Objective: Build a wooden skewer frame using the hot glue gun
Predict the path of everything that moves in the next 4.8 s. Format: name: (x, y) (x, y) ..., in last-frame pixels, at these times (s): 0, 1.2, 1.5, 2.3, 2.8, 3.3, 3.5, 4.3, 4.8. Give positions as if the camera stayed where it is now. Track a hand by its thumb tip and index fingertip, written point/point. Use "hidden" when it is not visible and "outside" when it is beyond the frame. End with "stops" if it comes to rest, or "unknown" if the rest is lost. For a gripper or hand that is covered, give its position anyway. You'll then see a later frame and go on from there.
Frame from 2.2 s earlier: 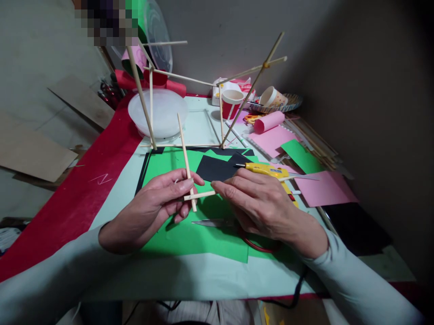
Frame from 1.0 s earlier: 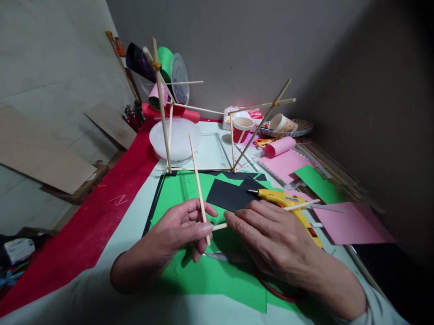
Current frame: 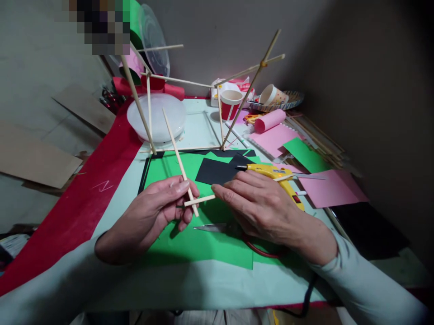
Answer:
wooden skewer: (180, 162) (180, 168) (182, 165) (185, 166) (185, 165) (189, 163) (189, 164) (179, 163) (177, 166)
wooden skewer: (241, 190) (236, 186) (236, 185) (245, 179) (247, 179) (240, 184) (237, 185) (235, 182) (235, 181)
left hand: (192, 181)/(197, 195) (193, 181)/(196, 196) (192, 178)/(202, 191) (203, 191)/(201, 187) (205, 194)/(200, 188) (201, 183)/(203, 187) (198, 178)/(203, 186) (190, 180)/(190, 189) (184, 170)/(192, 176)
right hand: (227, 198)/(214, 191) (227, 192)/(211, 187) (229, 192)/(211, 187) (227, 194)/(214, 189) (226, 195)/(220, 196) (227, 191)/(220, 191) (228, 191)/(219, 191) (231, 186)/(213, 177) (231, 189)/(212, 183)

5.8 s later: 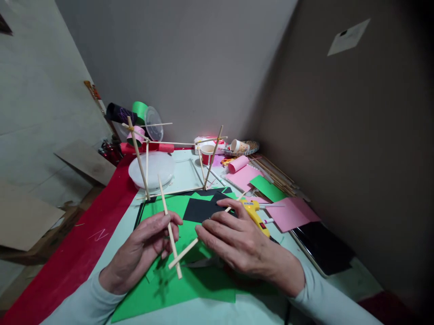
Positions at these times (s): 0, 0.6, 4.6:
wooden skewer: (170, 226) (135, 267) hidden
wooden skewer: (210, 227) (188, 284) hidden
left hand: (175, 213)/(181, 223) (148, 253)/(150, 246) unknown
right hand: (212, 237)/(197, 233) (183, 299)/(177, 293) (298, 186)/(303, 190)

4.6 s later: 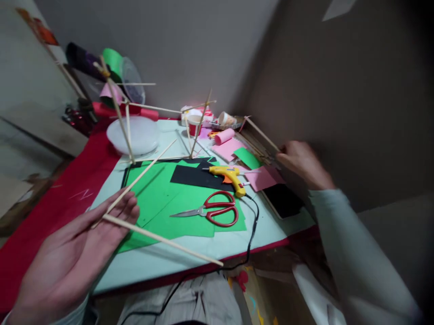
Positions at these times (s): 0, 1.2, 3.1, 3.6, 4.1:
wooden skewer: hidden (108, 185) (133, 193) (129, 194) (130, 193)
wooden skewer: hidden (147, 230) (155, 228) (157, 232) (153, 231)
wooden skewer: (268, 140) (196, 211) (183, 210) (184, 206) (185, 212)
right hand: (272, 155)/(275, 157) (177, 259)/(174, 247) (156, 264)/(156, 232) (160, 249)/(158, 226) (178, 245)/(170, 234)

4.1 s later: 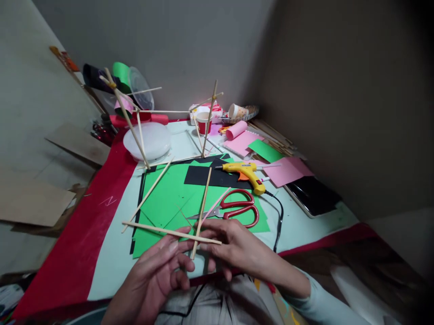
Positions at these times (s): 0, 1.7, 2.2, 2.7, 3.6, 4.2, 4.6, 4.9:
wooden skewer: (146, 197) (145, 188) (148, 186) (145, 186) (151, 181) (152, 182) (155, 176) (158, 174)
wooden skewer: (172, 233) (150, 231) (153, 228) (155, 229) (150, 232) (150, 232) (155, 223) (155, 219)
wooden skewer: (201, 213) (190, 206) (192, 204) (191, 202) (189, 199) (186, 199) (189, 196) (190, 195)
yellow hot glue gun: (244, 172) (244, 172) (243, 170) (236, 180) (213, 210) (206, 215) (208, 214) (208, 212)
left hand: (181, 242)/(186, 229) (177, 241)/(158, 228) (176, 241)/(160, 226) (174, 234)/(163, 223) (158, 229)/(155, 218) (154, 229)/(159, 219) (159, 220)/(160, 217) (162, 220)/(158, 213)
right hand: (196, 249)/(188, 236) (250, 196)/(244, 192) (248, 179)/(252, 176) unknown

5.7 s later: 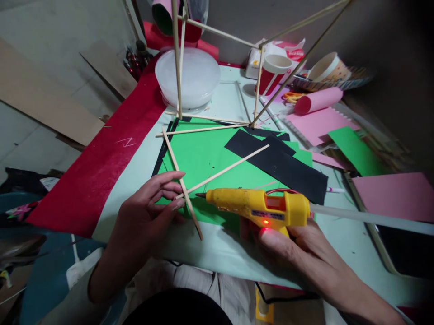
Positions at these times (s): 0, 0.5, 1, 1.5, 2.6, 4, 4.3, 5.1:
wooden skewer: (223, 172) (240, 190) (232, 184) (231, 187) (232, 185) stops
yellow hot glue gun: (262, 208) (262, 208) (266, 211) (270, 220) (253, 217) (255, 215) stops
left hand: (190, 196)/(184, 175) (188, 195)/(182, 178) (186, 209)/(198, 189) (188, 211)/(199, 195) (183, 209)/(188, 197) (184, 210)/(183, 191) (184, 208)/(183, 189) (184, 206)/(179, 187)
right hand: (253, 231)/(245, 239) (254, 235)/(242, 239) (256, 232)/(239, 229) (261, 242)/(253, 246) (249, 238)/(254, 253) (251, 233)/(250, 247) (252, 233)/(239, 242) (253, 231)/(244, 241)

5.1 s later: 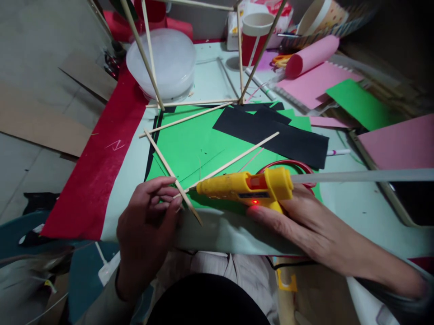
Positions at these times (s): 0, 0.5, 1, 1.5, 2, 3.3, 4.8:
wooden skewer: (227, 165) (224, 167) (222, 169) (220, 170) (219, 170) (221, 169) (222, 174)
yellow hot glue gun: (250, 188) (246, 189) (243, 191) (244, 189) (246, 189) (249, 190) (293, 188)
left hand: (181, 196)/(173, 179) (180, 195)/(174, 180) (180, 196)/(174, 179) (179, 196)/(175, 180) (179, 196)/(176, 179) (180, 196)/(176, 181) (177, 204)/(173, 187)
right hand: (246, 207)/(244, 219) (241, 205)/(282, 230) (236, 212)/(266, 231) (240, 208)/(262, 228) (238, 209)/(264, 228) (243, 212)/(265, 227) (291, 206)/(276, 239)

